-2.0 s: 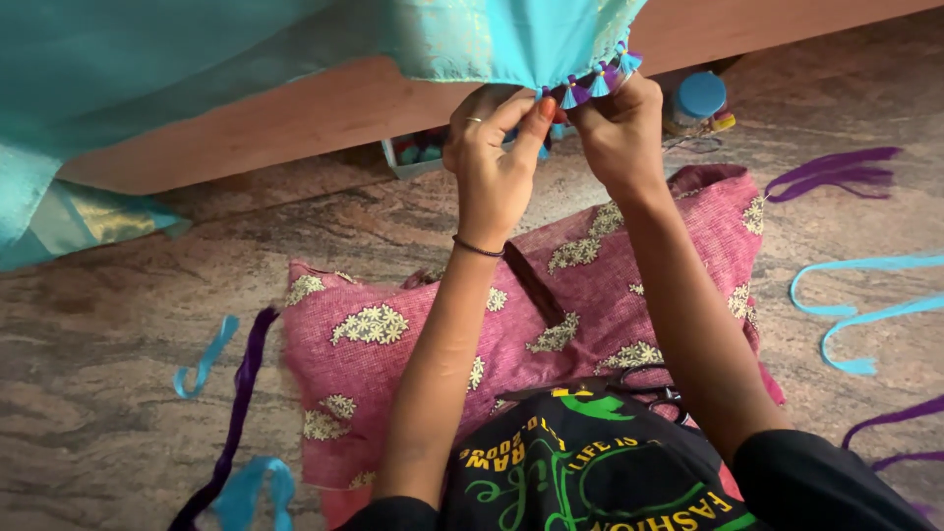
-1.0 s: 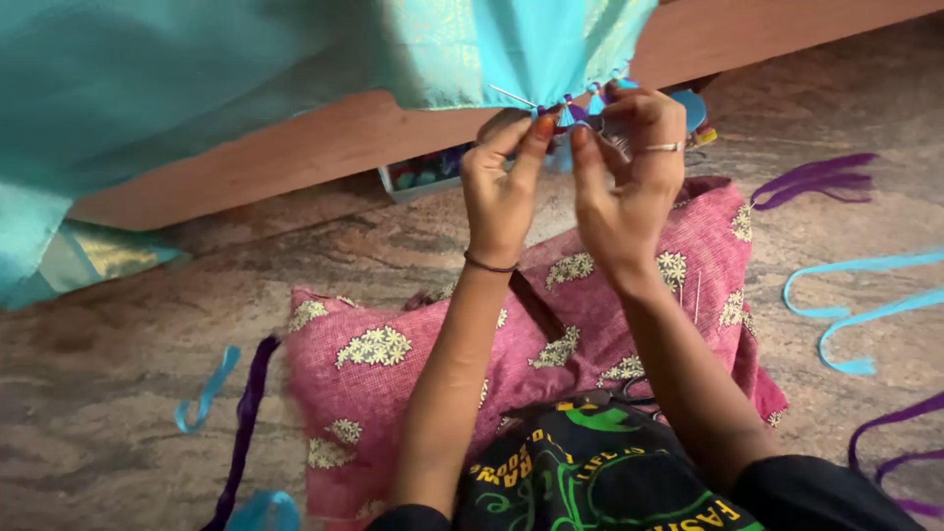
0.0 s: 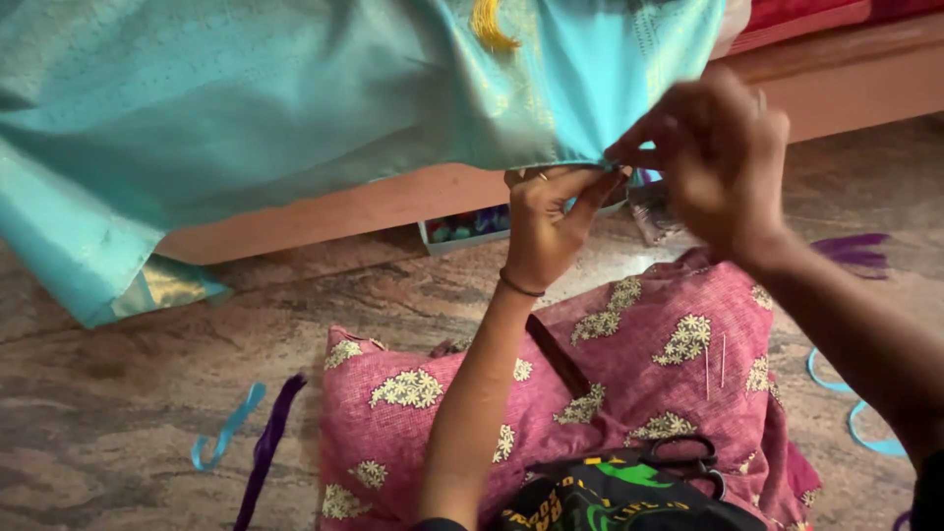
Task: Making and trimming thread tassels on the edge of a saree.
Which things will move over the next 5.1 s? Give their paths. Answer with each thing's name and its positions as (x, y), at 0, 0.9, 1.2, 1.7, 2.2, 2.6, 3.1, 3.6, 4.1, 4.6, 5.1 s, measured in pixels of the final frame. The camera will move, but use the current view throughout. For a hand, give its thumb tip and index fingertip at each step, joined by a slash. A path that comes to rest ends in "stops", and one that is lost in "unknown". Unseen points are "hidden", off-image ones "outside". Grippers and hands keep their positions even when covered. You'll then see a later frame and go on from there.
blue and purple tassel thread bunch: (627, 177) (585, 185) (572, 179) (578, 174) (593, 189) (579, 189) (566, 190) (558, 176) (572, 176) (575, 161) (582, 172)
left hand: (607, 176)/(614, 163) (582, 178)/(587, 170) (568, 173)/(567, 166) (566, 172)/(566, 165) (583, 171)/(581, 167) (573, 181)/(589, 177) (559, 180)/(575, 167) (566, 193)/(553, 167) (571, 139)/(575, 146) (581, 171)/(577, 164) (568, 153)/(576, 162)
right hand: (645, 140)/(654, 136) (643, 258)/(644, 255) (683, 337)/(684, 335) (585, 174)/(593, 146) (607, 171)/(602, 174) (634, 145)/(605, 148) (594, 122)/(584, 112) (565, 167)/(556, 165) (569, 191)/(561, 182) (606, 141)/(593, 131) (582, 173)/(567, 179)

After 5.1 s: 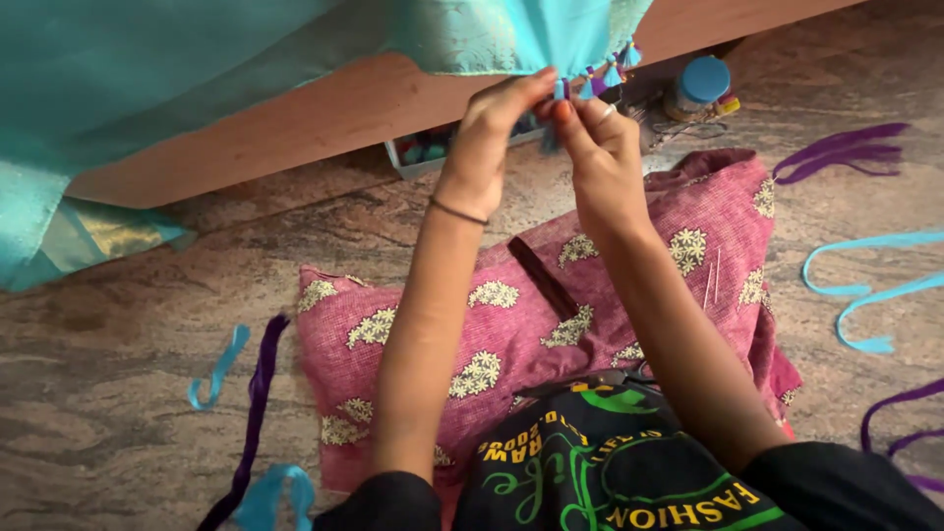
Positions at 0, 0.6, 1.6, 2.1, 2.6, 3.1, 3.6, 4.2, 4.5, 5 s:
dark brown comb: (543, 277) (539, 264) (556, 119) (583, 108) (600, 88) (569, 285) (529, 298) stops
blue and purple tassel thread bunch: (559, 106) (547, 106) (541, 102) (534, 100) (530, 107) (529, 104) (524, 110) (532, 105) (529, 102) (523, 105)
left hand: (541, 84)/(552, 94) (556, 134)/(558, 131) (546, 135)/(543, 134) (544, 138)/(543, 131) (530, 132)/(524, 117) (537, 136)/(540, 134) (528, 136)/(524, 127) (532, 138)/(529, 129) (534, 138)/(530, 128) (525, 132)/(515, 113)
right hand: (559, 107)/(544, 115) (537, 258)/(532, 244) (602, 109)/(579, 106) (593, 117)/(567, 105) (582, 105)/(565, 96) (577, 275)/(562, 258) (524, 91)/(533, 53) (551, 85)/(555, 86) (547, 111)/(550, 106) (528, 87)/(517, 93)

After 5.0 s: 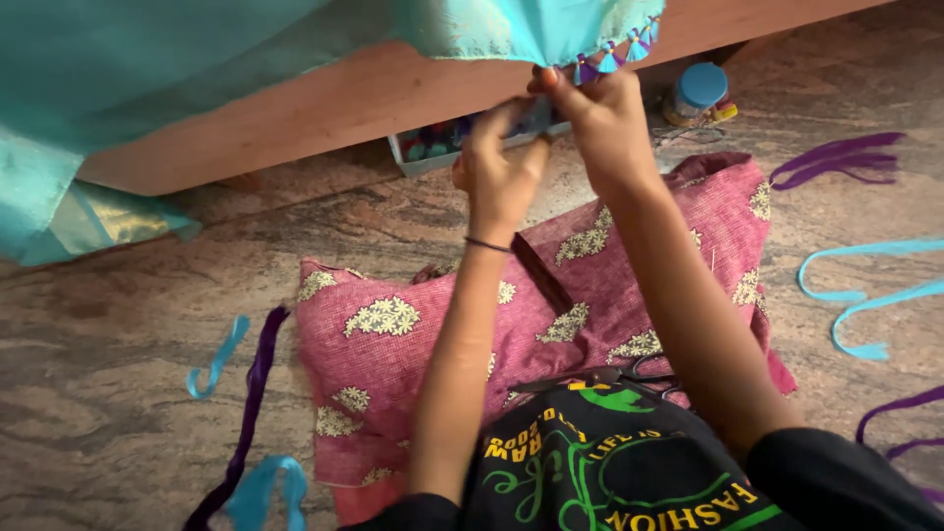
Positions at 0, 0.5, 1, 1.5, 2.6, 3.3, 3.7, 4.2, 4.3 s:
dark brown comb: (541, 273) (541, 273) (597, 193) hidden (639, 100) (609, 144) (593, 114) (561, 195) (568, 199)
blue and purple tassel thread bunch: (540, 97) (551, 100) (544, 107) (539, 123) (537, 108) (541, 116) stops
left hand: (540, 126)/(530, 107) (551, 69)/(562, 70) (551, 63)/(552, 57) (548, 68)/(553, 66) (540, 62)/(546, 62) (540, 59)/(550, 70) stops
right hand: (546, 79)/(534, 85) (553, 183)/(547, 173) (593, 201)/(576, 194) (638, 112)/(602, 102) (626, 115)/(619, 104) (618, 149)/(584, 150) (619, 129)/(583, 137) (607, 179)/(573, 178) (605, 189)/(582, 180)

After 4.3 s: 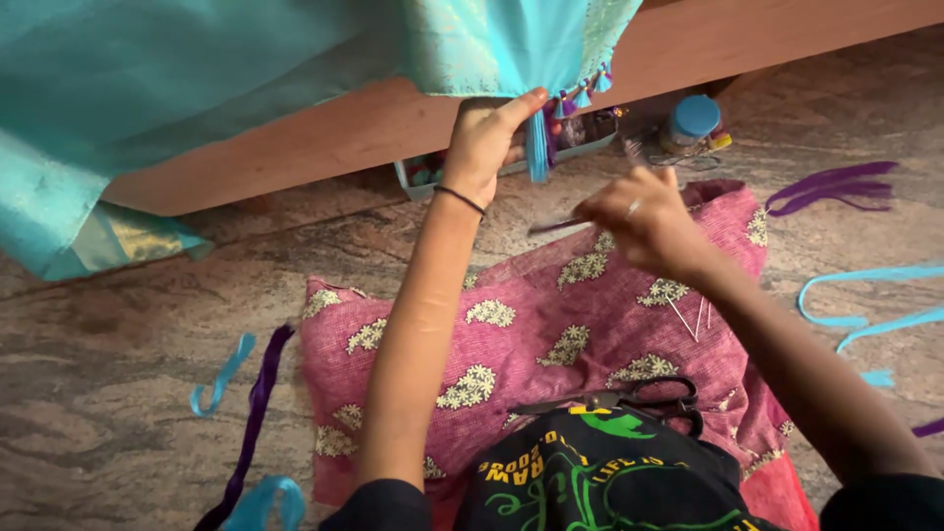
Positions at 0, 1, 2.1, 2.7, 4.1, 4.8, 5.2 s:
dark brown comb: (568, 223) (595, 361) (531, 286) stops
blue and purple tassel thread bunch: (540, 143) (547, 144) (542, 133) (545, 138) (519, 135) (519, 127) (527, 124)
left hand: (542, 91)/(551, 99) (551, 111)/(550, 135) (536, 113)/(550, 125) (543, 115)/(542, 112) stops
right hand: (607, 212)/(585, 203) (583, 353)/(574, 354) (540, 148)/(527, 149) (543, 161)/(535, 152) outside (591, 24)/(587, 10) (567, 6)/outside

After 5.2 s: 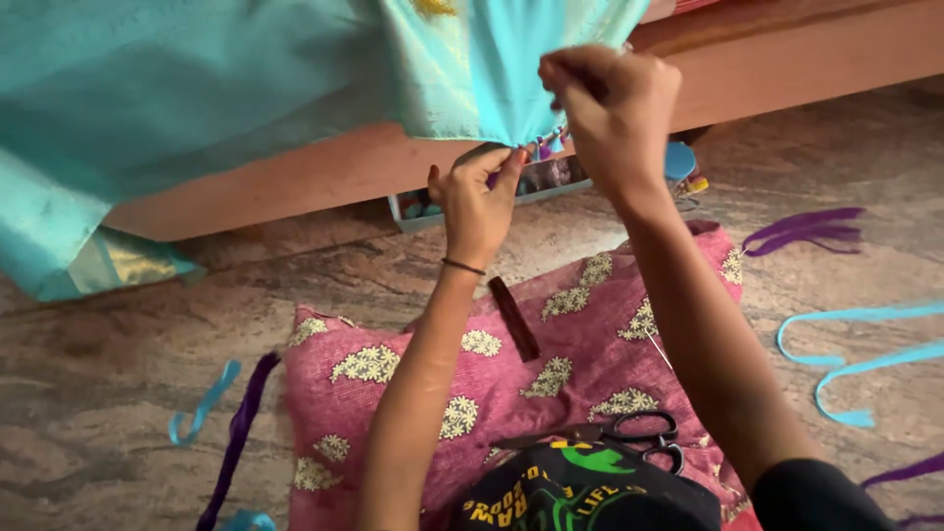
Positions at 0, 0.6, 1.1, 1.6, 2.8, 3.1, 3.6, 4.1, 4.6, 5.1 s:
blue and purple tassel thread bunch: (512, 164) (511, 166) (503, 169) (513, 163) (507, 156) (533, 166) (528, 169) (525, 174) (517, 179) (537, 172)
thin gold thread: hidden hidden hidden hidden (658, 267) (543, 141) (531, 147) stops
left hand: (523, 152)/(522, 155) (527, 150)/(524, 157) (527, 149)/(525, 153) (529, 147)/(524, 155) (526, 138)/(528, 147) (530, 141)/(537, 140) (533, 148)/(535, 149) (541, 159)/(535, 155) (530, 155)/(521, 148) (530, 149)/(540, 148)
right hand: (549, 63)/(551, 55) (667, 422)/(676, 433) (671, 507)/(668, 496) (763, 348)/(740, 356) unknown

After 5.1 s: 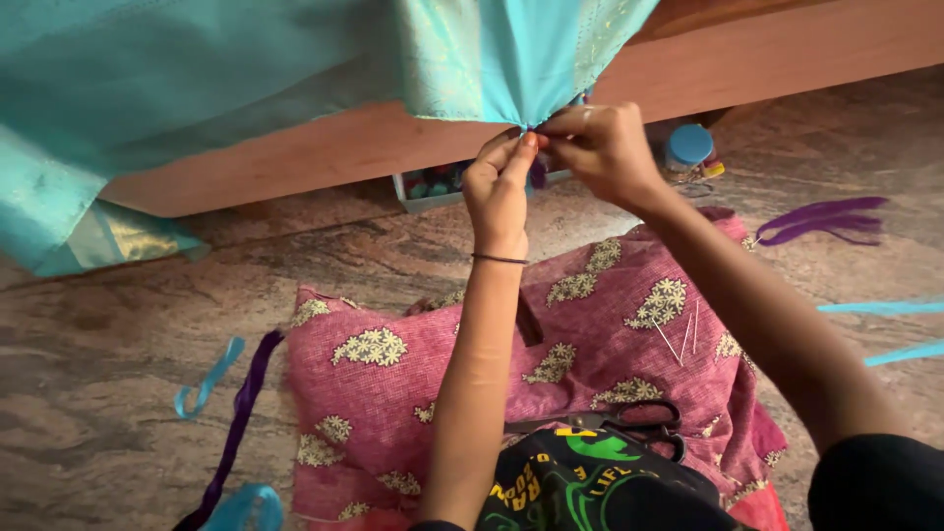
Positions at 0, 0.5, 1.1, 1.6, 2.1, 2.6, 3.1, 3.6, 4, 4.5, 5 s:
blue and purple tassel thread bunch: (534, 162) (512, 168) (507, 154) (513, 155) (507, 164) (522, 158) (524, 152) (523, 157) (529, 161) hidden hidden
thin gold thread: (531, 134) (524, 135) (514, 136) (533, 142) (513, 137) (493, 132) (524, 142) (534, 147) (526, 144) (543, 158) (539, 145)
left hand: (527, 139)/(537, 138) (532, 145)/(521, 143) (516, 142)/(515, 138) (518, 142)/(523, 141) (514, 142)/(506, 138) (521, 141)/(524, 137) (524, 148)/(517, 142) (523, 141)/(520, 146) (527, 144)/(520, 145) (545, 148)/(542, 123) (528, 137)/(527, 131)
right hand: (547, 140)/(540, 128) (500, 129)/(489, 124) (534, 139)/(517, 125) (556, 148)/(551, 138) (478, 130)/(475, 115) (531, 145)/(527, 133) (544, 149)/(533, 140) (547, 149)/(544, 141) (543, 135)/(535, 140) (547, 123)/(543, 128) (548, 145)/(552, 142)

